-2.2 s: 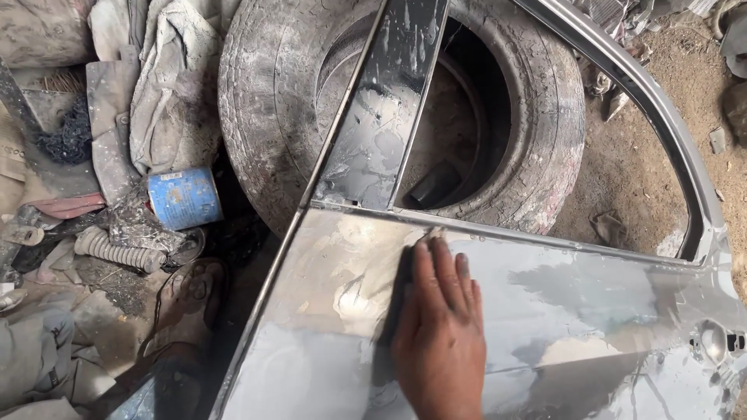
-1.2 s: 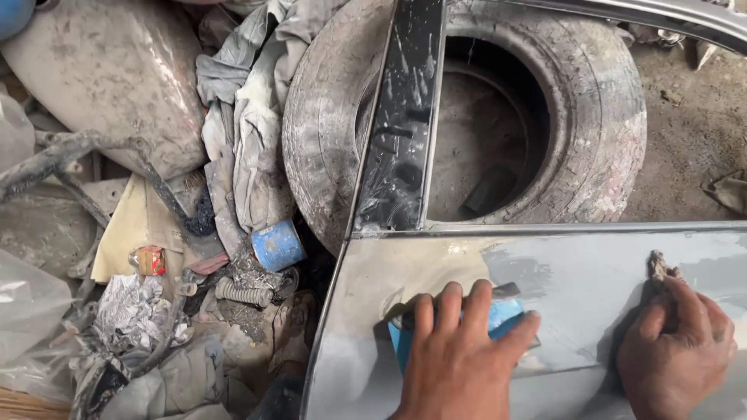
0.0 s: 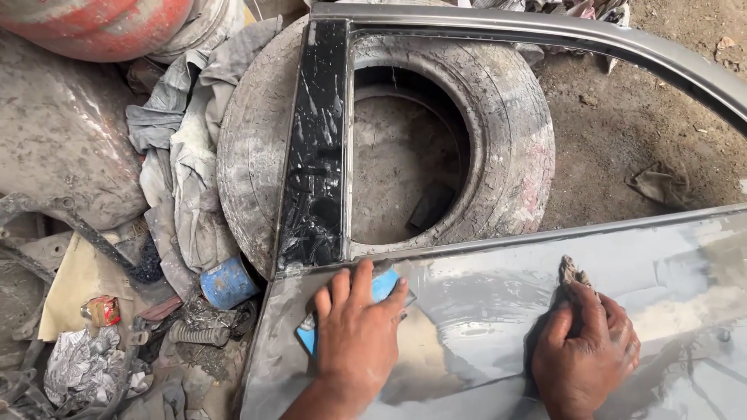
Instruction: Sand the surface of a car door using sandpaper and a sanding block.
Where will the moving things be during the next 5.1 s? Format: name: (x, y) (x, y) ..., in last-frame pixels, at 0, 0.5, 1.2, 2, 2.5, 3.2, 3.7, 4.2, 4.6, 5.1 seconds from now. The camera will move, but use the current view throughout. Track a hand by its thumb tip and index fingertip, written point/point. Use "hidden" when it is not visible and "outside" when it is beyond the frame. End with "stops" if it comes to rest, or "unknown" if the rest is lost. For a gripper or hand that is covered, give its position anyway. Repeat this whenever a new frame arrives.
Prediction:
blue sanding block with sandpaper: (354, 310) (365, 283) (436, 287) (463, 358) (456, 368) (472, 325) (455, 302) (421, 341) stops
small crumpled wet rag: (574, 280) (572, 274) (572, 280) (583, 279) (583, 274) (581, 274) (581, 278) (582, 281) (558, 282) (546, 329)
left hand: (396, 300)/(410, 268) (410, 301)/(415, 274) (477, 343)/(491, 307) (498, 389)/(519, 363) (490, 410)/(511, 387) (507, 381)/(516, 332) (494, 349)/(496, 301) (462, 386)/(468, 336) (459, 388)/(466, 338) (465, 390)/(464, 346)
right hand: (564, 308)/(571, 294) (564, 307)/(571, 293) (565, 310)/(575, 298) (589, 304)/(587, 289) (584, 307)/(587, 285) (580, 307)/(586, 284) (577, 307)/(589, 284) (561, 302)/(588, 281) (553, 302)/(568, 290) (544, 322)/(550, 325)

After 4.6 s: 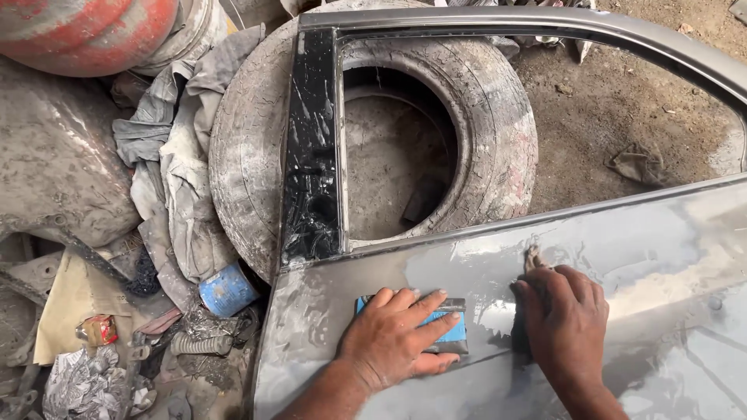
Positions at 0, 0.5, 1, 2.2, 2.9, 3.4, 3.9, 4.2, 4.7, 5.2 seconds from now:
blue sanding block with sandpaper: (412, 324) (415, 324) (494, 267) (606, 237) (676, 298) (670, 275) (671, 238) (671, 279) (662, 283) (659, 303)
small crumpled wet rag: (535, 261) (526, 305) (604, 316) (563, 333) (560, 366) (529, 356) (531, 355) (532, 355) (555, 356) (558, 375)
left hand: (450, 367)/(453, 320) (456, 368)/(453, 328) (546, 310)/(547, 268) (664, 278)/(646, 242) (717, 293)/(710, 267) (714, 291)/(718, 260) (719, 262)/(716, 232) (718, 285)/(706, 255) (703, 297)/(701, 267) (705, 316)/(696, 281)
right hand: (532, 280)/(544, 268) (523, 299)/(531, 302) (640, 323)/(649, 319) (606, 339)/(621, 337) (579, 366)/(595, 362) (548, 361)/(560, 359) unknown

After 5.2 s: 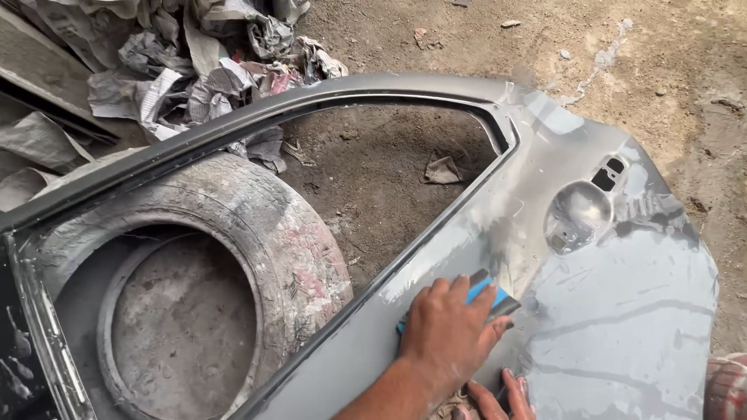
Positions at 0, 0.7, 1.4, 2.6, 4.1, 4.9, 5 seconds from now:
blue sanding block with sandpaper: (459, 312) (442, 253) (388, 240) (365, 396) (356, 344) outside (352, 338)
small crumpled wet rag: (455, 408) (429, 396) (382, 399) (428, 410) (416, 386) (428, 383) (434, 376)
left hand: (495, 304)/(477, 268) (492, 285)/(481, 253) (449, 265)/(433, 235) (407, 405)/(396, 359) (393, 383)/(412, 347) outside/(377, 409) (380, 397)/(389, 354)
right hand: (452, 395)/(466, 380) (451, 396)/(466, 377) (430, 389)/(440, 366) (450, 402)/(452, 376) (435, 404)/(453, 381) (445, 392)/(460, 373) (442, 398)/(458, 375)

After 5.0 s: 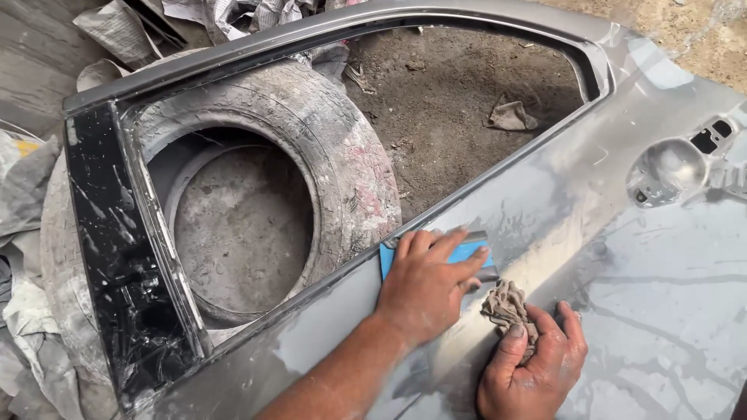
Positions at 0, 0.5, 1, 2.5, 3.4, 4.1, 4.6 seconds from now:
blue sanding block with sandpaper: (437, 262) (400, 336) (331, 390) outside outside outside outside
small crumpled wet rag: (509, 310) (505, 321) (499, 320) (495, 315) (278, 358) (544, 206) hidden
left hand: (457, 317)/(470, 282) (439, 383)/(450, 350) (377, 397)/(379, 364) outside/(320, 419) outside outside outside
right hand: (516, 329)/(532, 314) (515, 337)/(533, 323) (510, 328)/(525, 322) (497, 337)/(512, 329) (289, 363)/(305, 333) (535, 215)/(551, 195) (418, 300)/(433, 251)

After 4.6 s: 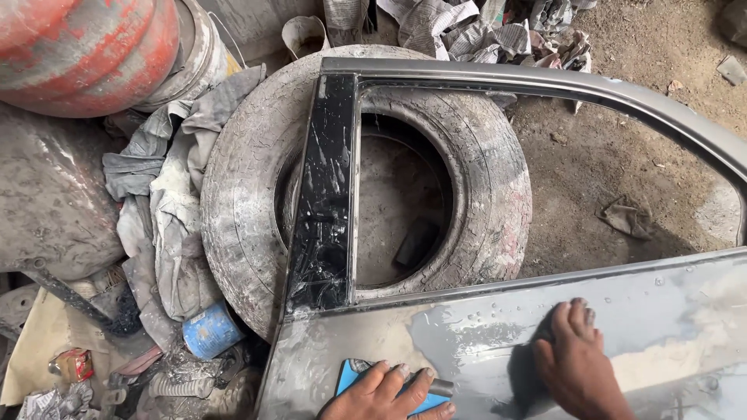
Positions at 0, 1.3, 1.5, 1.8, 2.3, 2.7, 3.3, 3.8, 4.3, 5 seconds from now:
blue sanding block with sandpaper: (394, 391) (408, 399) (412, 398) (408, 395) (411, 392) stops
small crumpled wet rag: hidden (617, 409) (620, 408) (614, 401) (616, 401) (617, 400) (616, 398) stops
left hand: (424, 418)/(451, 402) outside/(470, 407) outside/(469, 406) outside/(465, 402) outside/(466, 400) outside/(468, 401) outside/(467, 399) outside/(467, 397) stops
right hand: (546, 337)/(575, 302) (601, 380)/(638, 373) (596, 380)/(642, 379) (592, 379)/(637, 377) stops

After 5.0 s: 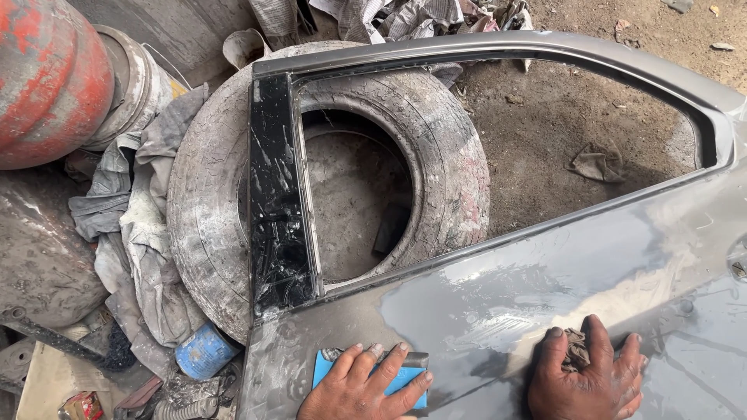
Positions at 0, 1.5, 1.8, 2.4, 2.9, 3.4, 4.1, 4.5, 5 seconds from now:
left hand: (409, 405)/(426, 378) (417, 419)/(426, 375) (415, 414)/(427, 375) (408, 403)/(427, 376) (411, 405)/(427, 377) stops

